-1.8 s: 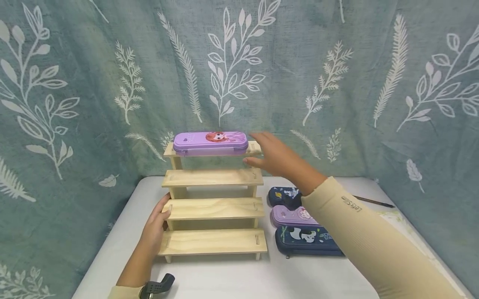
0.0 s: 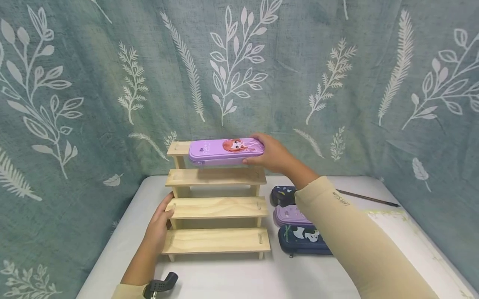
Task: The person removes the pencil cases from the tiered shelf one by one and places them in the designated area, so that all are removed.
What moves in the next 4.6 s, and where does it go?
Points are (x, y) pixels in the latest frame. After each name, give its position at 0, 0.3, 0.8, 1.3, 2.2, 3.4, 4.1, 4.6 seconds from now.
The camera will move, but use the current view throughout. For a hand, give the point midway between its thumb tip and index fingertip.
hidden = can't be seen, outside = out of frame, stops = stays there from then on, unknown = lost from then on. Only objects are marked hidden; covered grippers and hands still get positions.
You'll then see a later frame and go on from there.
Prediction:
purple pencil case with red-haired girl: (226, 150) (234, 152) (246, 160) (261, 182) (293, 202) (326, 235) (337, 251) (331, 268)
right hand: (251, 150) (257, 153) (269, 161) (285, 183) (314, 201) (346, 236) (358, 252) (351, 262)

